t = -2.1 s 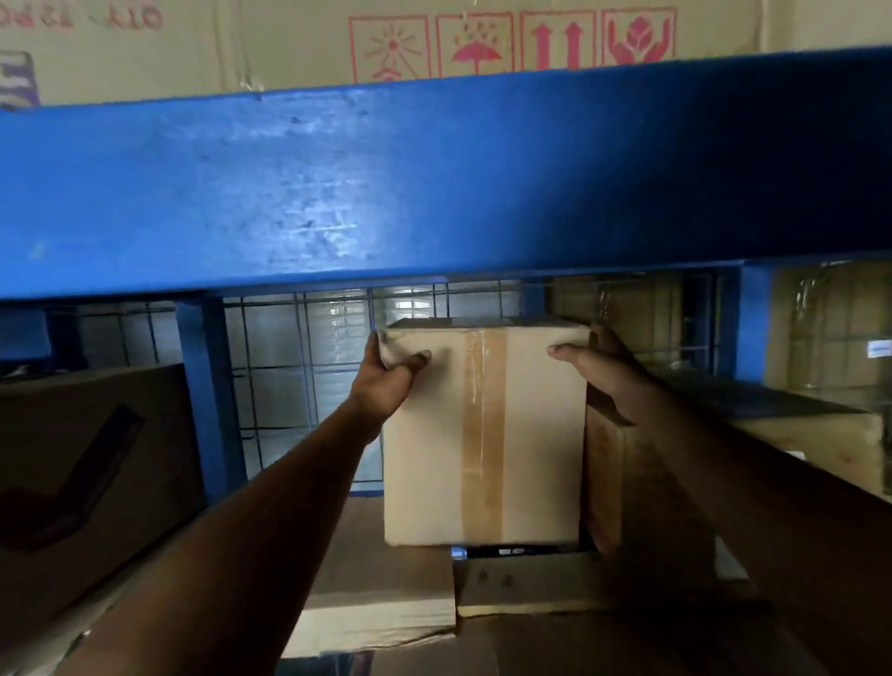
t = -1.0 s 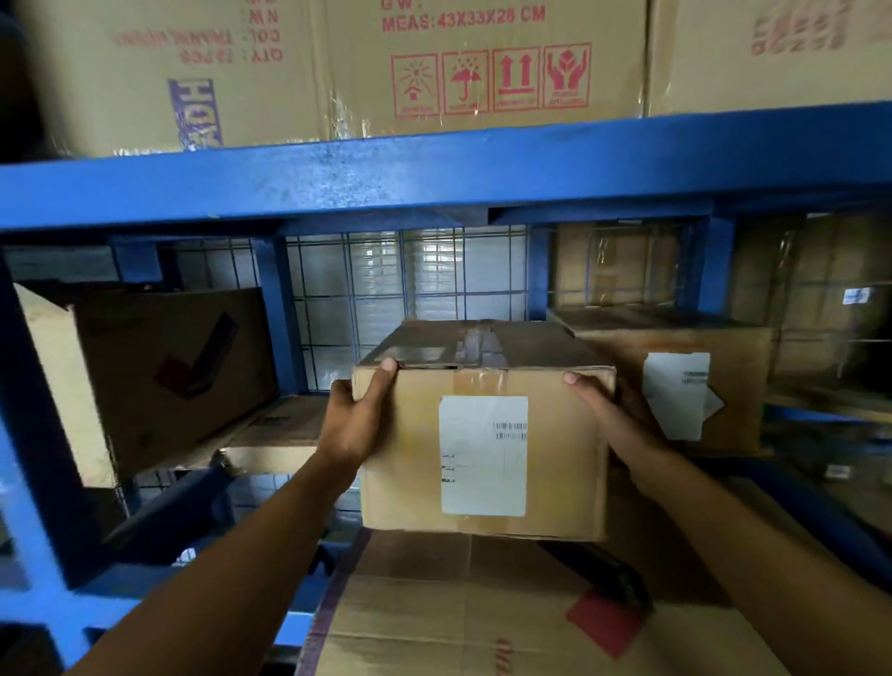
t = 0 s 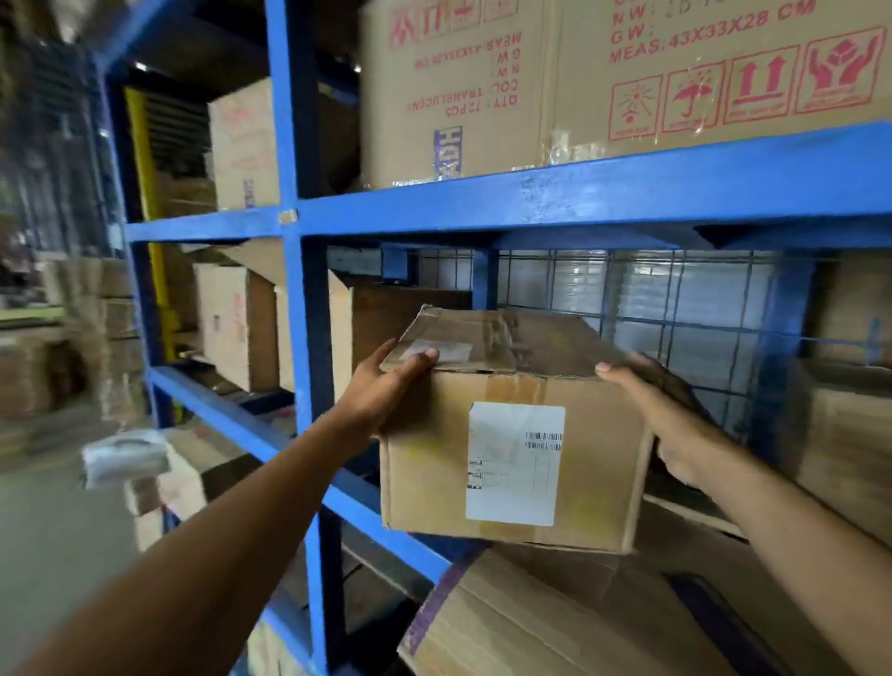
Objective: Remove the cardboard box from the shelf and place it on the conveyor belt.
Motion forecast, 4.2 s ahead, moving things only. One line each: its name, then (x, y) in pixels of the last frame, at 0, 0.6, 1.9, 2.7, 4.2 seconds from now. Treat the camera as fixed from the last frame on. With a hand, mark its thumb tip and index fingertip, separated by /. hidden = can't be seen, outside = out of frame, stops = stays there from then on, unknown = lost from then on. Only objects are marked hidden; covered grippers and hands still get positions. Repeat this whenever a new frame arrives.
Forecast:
cardboard box with brown tape and two white labels: (516, 432) outside hidden hidden hidden
Glodway cardboard box with clear tape and white label: (829, 453) hidden hidden hidden outside
right hand: (594, 366)/(612, 348) outside/(44, 452) unknown

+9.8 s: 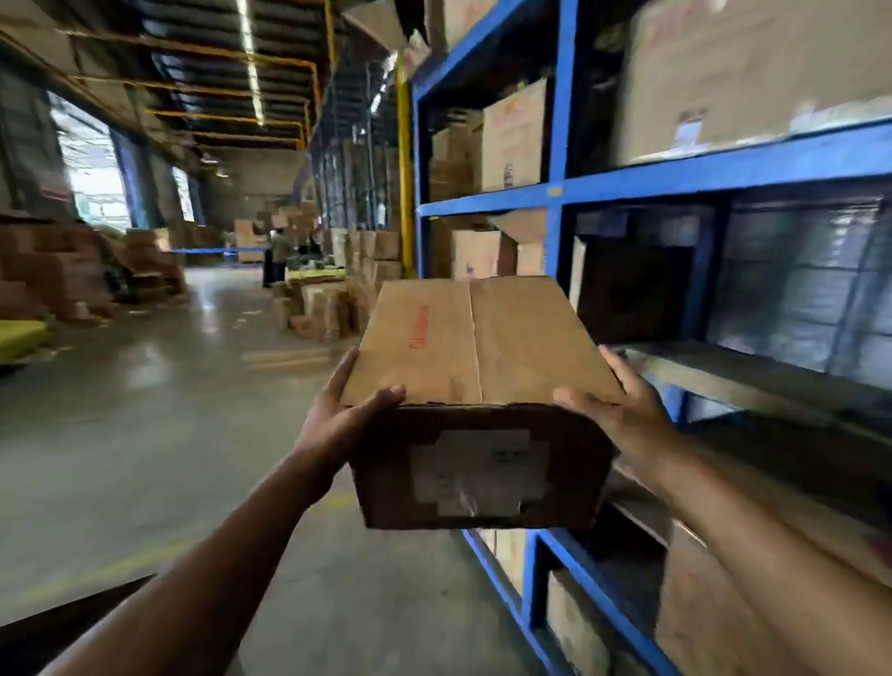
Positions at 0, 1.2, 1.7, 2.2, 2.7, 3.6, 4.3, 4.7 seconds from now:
Glodway cardboard box with overlapping white labels: (481, 404) outside outside outside stops
left hand: (403, 390)/(366, 344) outside outside outside (446, 438)/(413, 403) unknown
right hand: (559, 396)/(576, 357) outside outside outside (477, 439)/(468, 404) outside outside outside

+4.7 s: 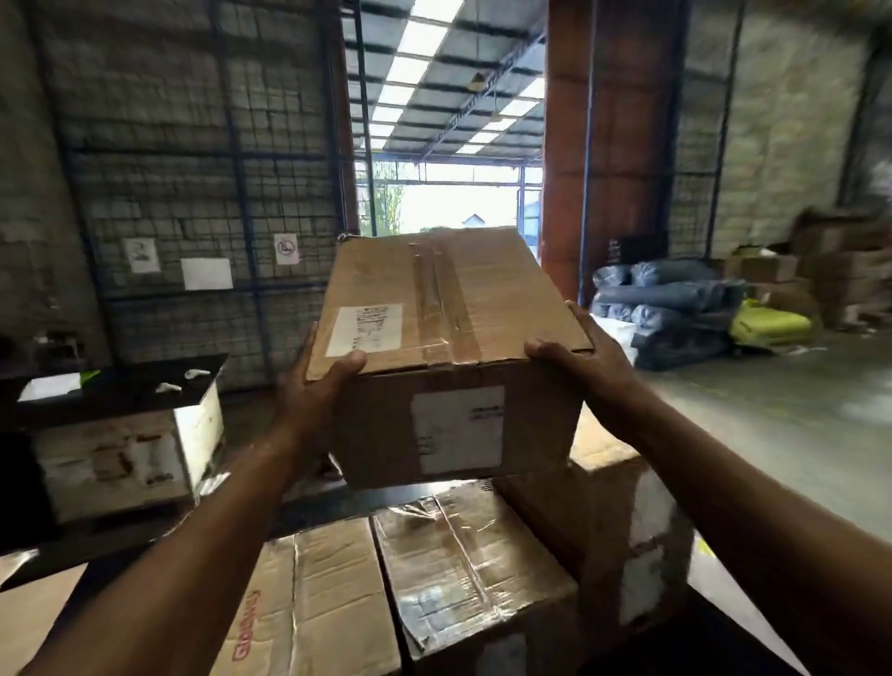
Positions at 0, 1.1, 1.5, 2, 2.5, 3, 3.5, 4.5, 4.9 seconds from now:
Glodway cardboard box with clear tape and white label: (620, 488) (620, 488) (620, 488) (620, 488) (620, 488) (620, 488) (620, 488) (630, 453) (632, 462)

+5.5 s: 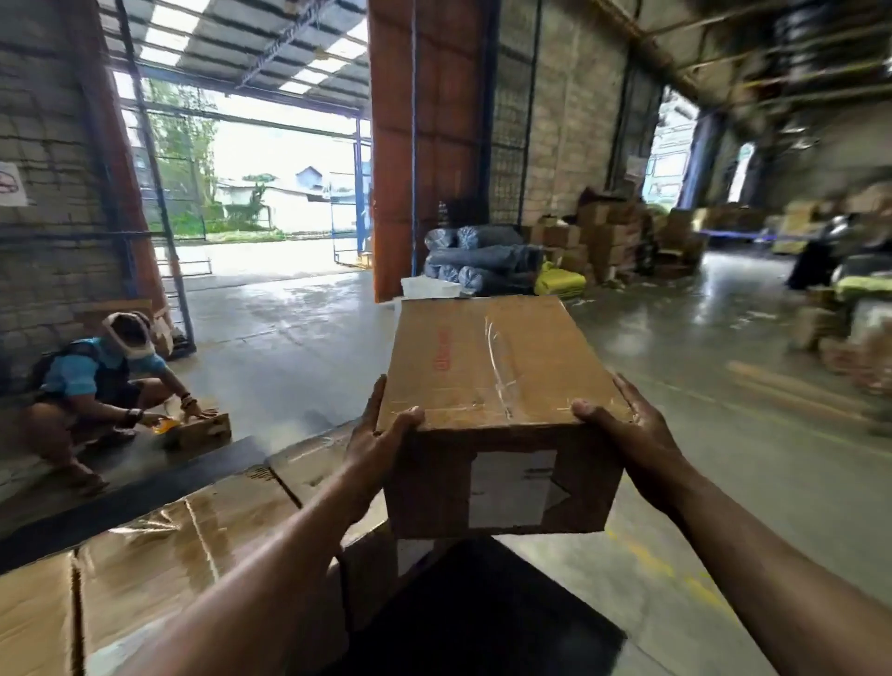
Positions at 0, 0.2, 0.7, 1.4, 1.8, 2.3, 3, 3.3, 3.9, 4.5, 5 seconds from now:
Glodway cardboard box with clear tape and white label: (502, 418) (677, 478) hidden hidden hidden hidden hidden hidden hidden hidden hidden
Glodway cardboard box with wide brown tape: (355, 516) (355, 516) (355, 516) (355, 516) (355, 516) (355, 516) (355, 516) (355, 516) (355, 516) (420, 445) (435, 449)
left hand: (420, 403)/(397, 367) (557, 431)/(522, 379) unknown
right hand: (576, 400)/(599, 363) (795, 474)/(848, 422) unknown

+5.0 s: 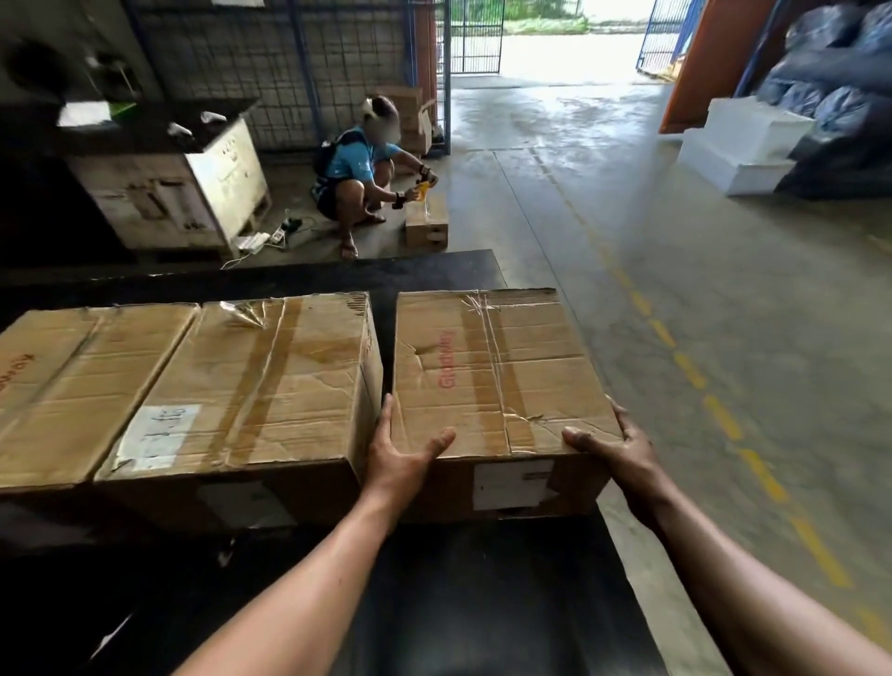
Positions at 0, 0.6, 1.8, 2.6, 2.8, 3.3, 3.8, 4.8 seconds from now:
Glodway cardboard box with wide brown tape: (499, 404) (593, 426) hidden hidden hidden hidden hidden hidden
left hand: (454, 437)/(395, 396) (453, 429)/(440, 339) unknown
right hand: (566, 432)/(592, 395) (730, 532)/(858, 454) unknown

